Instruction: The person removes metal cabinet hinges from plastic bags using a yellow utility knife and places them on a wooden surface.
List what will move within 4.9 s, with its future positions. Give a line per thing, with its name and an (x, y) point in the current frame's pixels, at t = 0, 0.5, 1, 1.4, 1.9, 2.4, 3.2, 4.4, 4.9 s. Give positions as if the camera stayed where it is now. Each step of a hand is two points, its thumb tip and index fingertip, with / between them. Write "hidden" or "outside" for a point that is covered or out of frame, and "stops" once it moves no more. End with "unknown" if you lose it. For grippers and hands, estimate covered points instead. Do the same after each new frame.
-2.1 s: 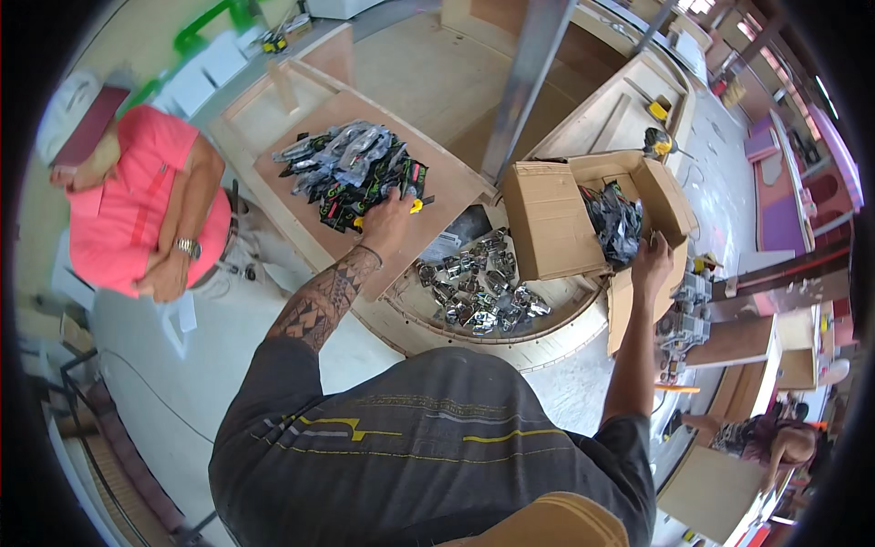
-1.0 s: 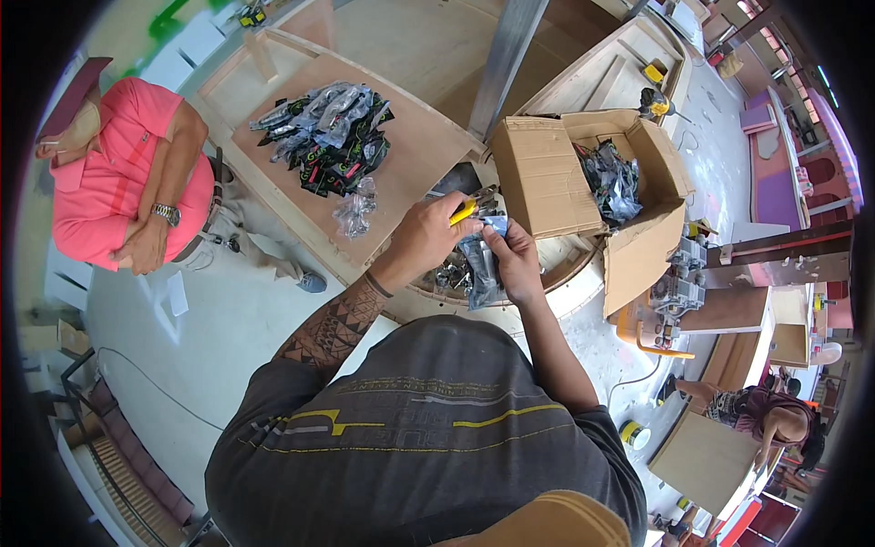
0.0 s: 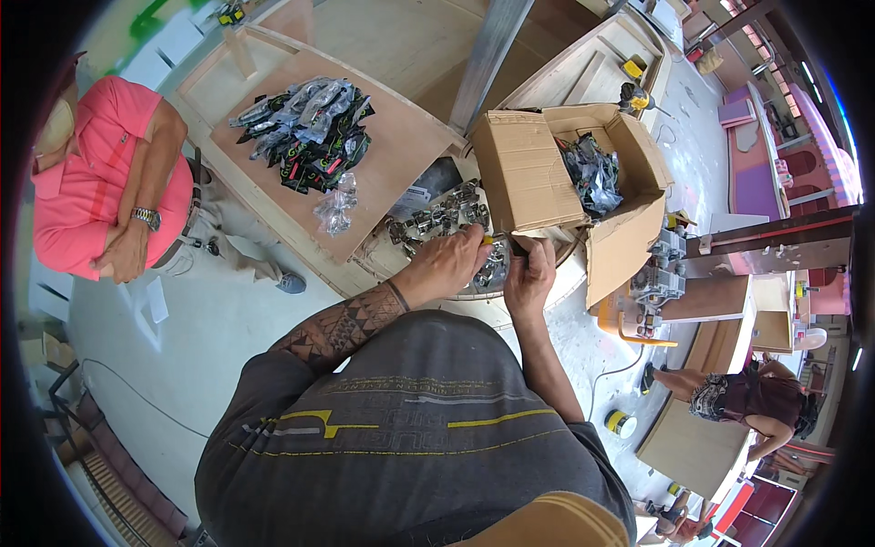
yellow utility knife: (485, 241) (496, 219) (486, 245) (431, 259) (466, 244) (398, 210) (412, 216) (301, 132) (310, 96)
clear bluish plastic hinge bag: (494, 263) (512, 266) (507, 273) (529, 273) (519, 267) (500, 278) (501, 267) (600, 183) (618, 177)
black printed plastic hinge bag: hidden hidden hidden hidden hidden hidden hidden (288, 126) (339, 73)
metal cabinet hinges: hidden hidden (504, 251) (463, 271) (488, 256) (422, 209) (438, 229) hidden hidden
left hand: (479, 248)/(466, 242) (513, 232)/(504, 220) (502, 263)/(494, 254) (446, 273)/(439, 267) (481, 249)/(470, 244) (419, 208)/(414, 215) (436, 220)/(432, 227) (323, 134)/(307, 124) (319, 94)/(310, 100)
right hand: (515, 247)/(516, 239) (544, 238)/(535, 237) (537, 242)/(528, 238) (575, 254)/(567, 247) (545, 248)/(535, 242) (537, 255)/(526, 241) (515, 243)/(512, 244) (620, 192)/(633, 188) (603, 196)/(605, 189)

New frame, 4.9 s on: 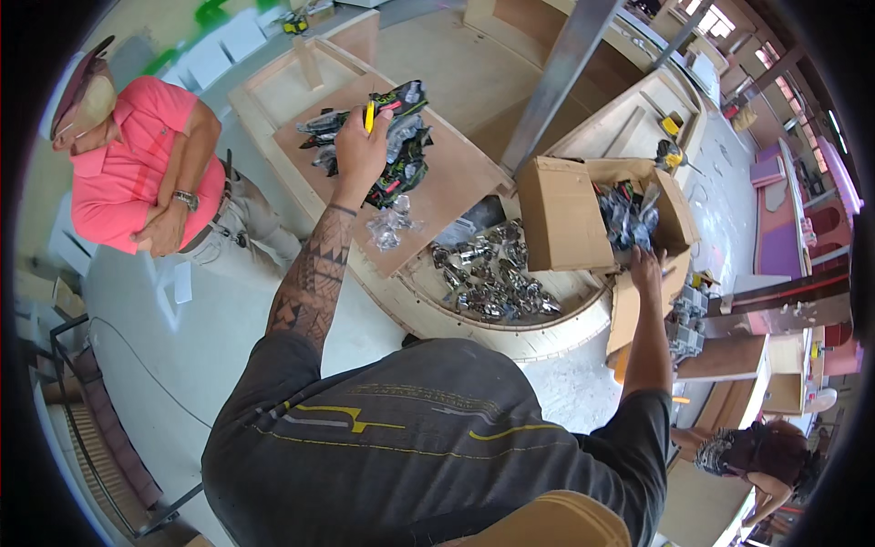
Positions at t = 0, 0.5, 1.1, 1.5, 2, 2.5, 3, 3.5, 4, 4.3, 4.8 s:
yellow utility knife: (369, 118) (440, 252) (486, 276) (499, 279) (499, 257) (491, 265) (474, 264) (490, 279) (465, 280) (436, 256) (444, 251)
black printed plastic hinge bag: (399, 101) (466, 282) (504, 301) (513, 300) (525, 312) (510, 296) (516, 304) (512, 307) (490, 316) (482, 314) (630, 233)
metal cabinet hinges: hidden hidden hidden hidden hidden hidden (491, 289) (511, 279) (481, 281) (465, 265) (458, 265)
left hand: (379, 117)/(368, 121) (461, 255)/(450, 255) (485, 281)/(475, 270) (497, 289)/(484, 279) (513, 267)/(507, 258) (504, 276)/(496, 277) (487, 276)/(481, 269) (503, 294)/(497, 294) (482, 288)/(478, 290) (453, 251)/(451, 255) (461, 258)/(452, 255)
right hand: (621, 243)/(622, 237) (556, 237)/(566, 215) (517, 271)/(514, 271) (524, 283)/(525, 277) (544, 283)/(537, 283) (492, 308)/(515, 290) (497, 316)/(520, 273) (526, 281)/(523, 277) (504, 292)/(498, 297) (498, 298)/(501, 305) (641, 229)/(632, 228)

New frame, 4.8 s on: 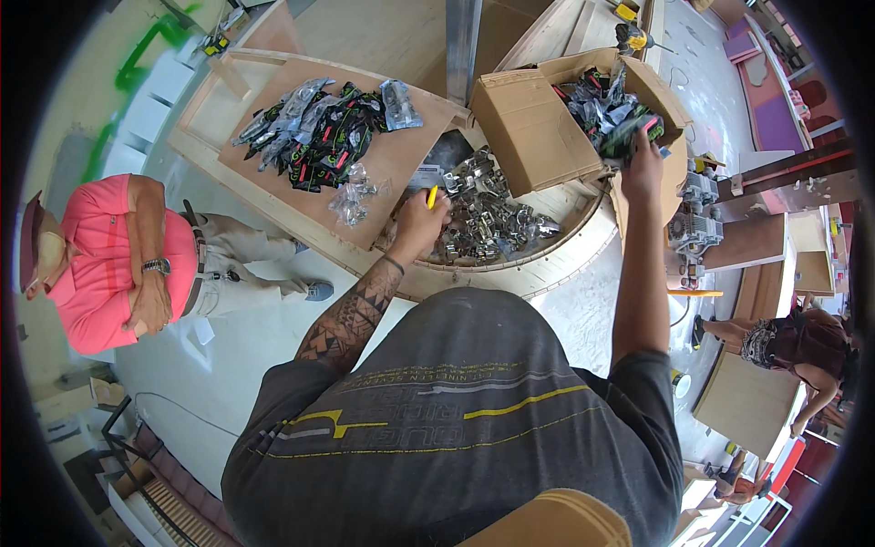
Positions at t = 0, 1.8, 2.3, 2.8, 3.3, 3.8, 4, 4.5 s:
yellow utility knife: (432, 197) (439, 131) (452, 176) (477, 192) (490, 192) (461, 163) (500, 162) (494, 199)
black printed plastic hinge bag: hidden (463, 166) (493, 208) (499, 212) (516, 216) (546, 241) (548, 228) (543, 238)
left hand: (451, 200)/(443, 199) (452, 136)/(444, 131) (470, 183)/(458, 170) (477, 199)/(462, 194) (493, 202)/(478, 195) (472, 171)/(467, 172) (519, 168)/(517, 174) (513, 205)/(500, 207)
right hand: (641, 130)/(631, 130) (487, 158)/(491, 137) (500, 176)/(500, 178) (509, 185)/(509, 183) (524, 194)/(523, 187) (567, 221)/(567, 223) (570, 195)/(567, 197) (586, 205)/(582, 206)

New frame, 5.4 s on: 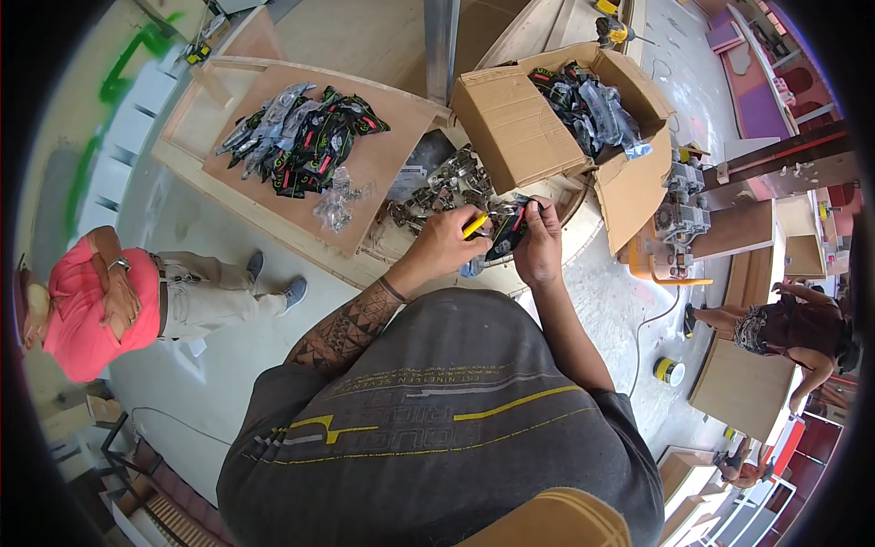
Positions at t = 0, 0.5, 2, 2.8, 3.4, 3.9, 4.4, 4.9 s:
yellow utility knife: (474, 226) (466, 218) (457, 217) (413, 170) (432, 202) (326, 178) (374, 121) (436, 142)
black printed plastic hinge bag: (503, 237) (493, 247) (489, 246) (522, 245) (696, 131) (597, 112) hidden hidden
clear and black plastic hinge bag: hidden hidden hidden hidden hidden hidden (360, 121) (474, 186)
metal cabinet hinges: (499, 215) (496, 215) (478, 210) (446, 181) (443, 187) hidden hidden hidden
left hand: (491, 238)/(481, 226) (480, 227)/(472, 221) (478, 224)/(462, 215) (436, 167)/(435, 173) (431, 210)/(425, 202) (337, 180)/(329, 173) (365, 126)/(366, 120) (452, 153)/(443, 150)
right hand: (533, 202)/(527, 200) (523, 212)/(517, 207) (507, 208)/(487, 215) (525, 213)/(521, 228) (682, 138)/(684, 146) (589, 124)/(594, 133) (539, 170)/(542, 173) (481, 160)/(480, 149)

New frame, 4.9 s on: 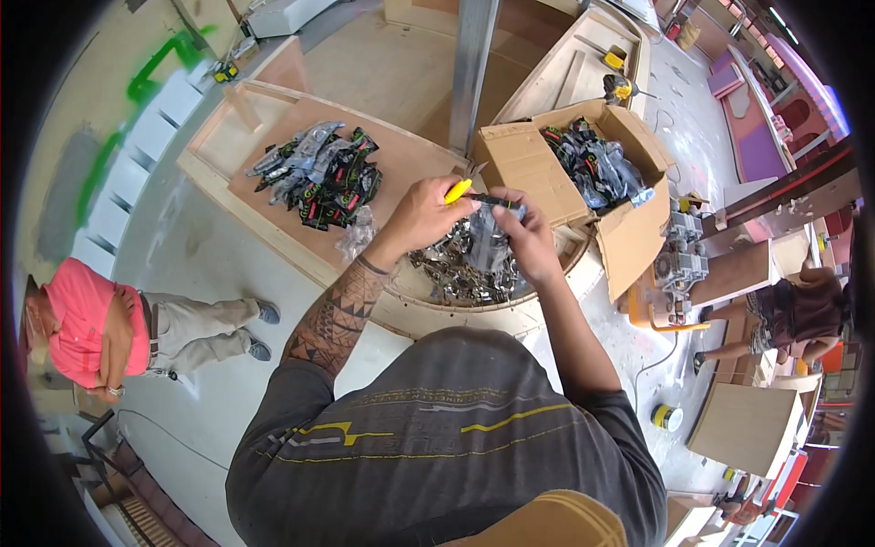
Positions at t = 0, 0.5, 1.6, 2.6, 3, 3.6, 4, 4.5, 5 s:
yellow utility knife: (458, 190) (468, 246) (453, 224) (462, 245) (473, 244) (484, 264) (466, 239) (444, 232) (429, 203)
clear and black plastic hinge bag: (489, 232) (493, 267) (541, 280) (483, 275) (507, 276) (501, 301) (490, 269) (478, 275) (500, 273)
metal cabinet hinges: hidden hidden hidden hidden hidden (486, 259) (481, 245) (474, 238) (469, 214)
left hand: (472, 201)/(463, 198) (468, 254)/(455, 249) (460, 233)/(449, 229) (471, 257)/(466, 253) (490, 261)/(487, 258) (495, 276)/(492, 275) (479, 248)/(483, 255) (459, 235)/(462, 237) (444, 203)/(448, 205)
right hand: (497, 209)/(495, 199) (501, 233)/(501, 233) (557, 256)/(559, 256) (476, 290)/(500, 272) (523, 274)/(519, 271) (520, 271)/(505, 265) (512, 257)/(486, 258) (509, 261)/(487, 262) (532, 268)/(501, 265)

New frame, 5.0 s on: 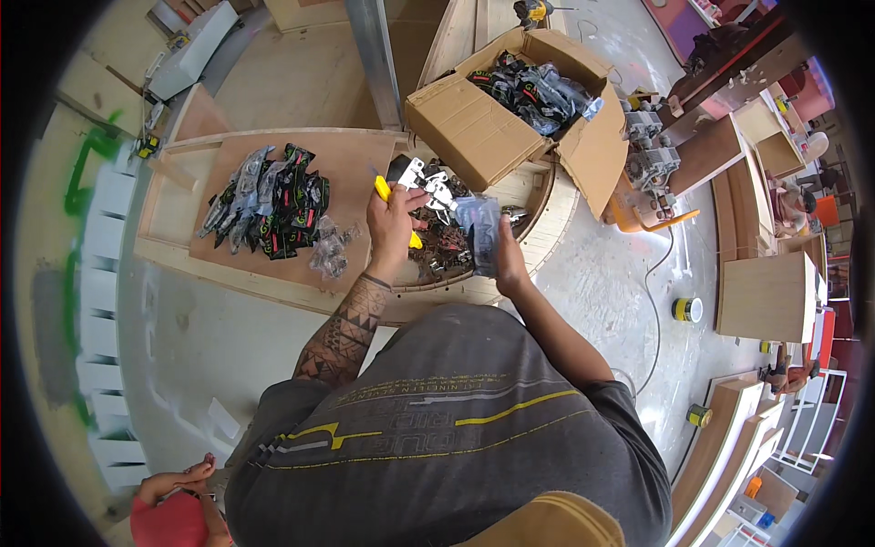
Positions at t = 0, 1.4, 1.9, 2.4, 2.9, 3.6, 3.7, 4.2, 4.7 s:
yellow utility knife: (383, 190) (510, 188) (480, 228) (337, 292) (294, 214) (433, 194) (423, 192) (444, 223) (463, 219)
clear and black plastic hinge bag: (479, 230) (587, 268) (614, 128) (574, 98) stops
black printed plastic hinge bag: hidden hidden hidden hidden (305, 193) (452, 207) (458, 200) (478, 264) (495, 240)
metal cabinet hinges: (427, 185) (494, 179) (450, 206) (453, 209) (453, 209) hidden hidden hidden hidden
left hand: (398, 184)/(402, 184) (504, 192)/(507, 187) (490, 229)/(483, 225) (351, 286)/(347, 286) (316, 205)/(303, 200) (454, 209)/(445, 200) (450, 209)/(441, 197) (466, 228)/(458, 223) (475, 224)/(466, 209)
right hand: (508, 215)/(477, 221) (602, 281)/(595, 274) (617, 140)/(618, 134) (528, 108)/(536, 104) (551, 153)/(550, 144) (449, 232)/(448, 209) (463, 224)/(461, 215) (482, 224)/(474, 222) (504, 211)/(504, 209)

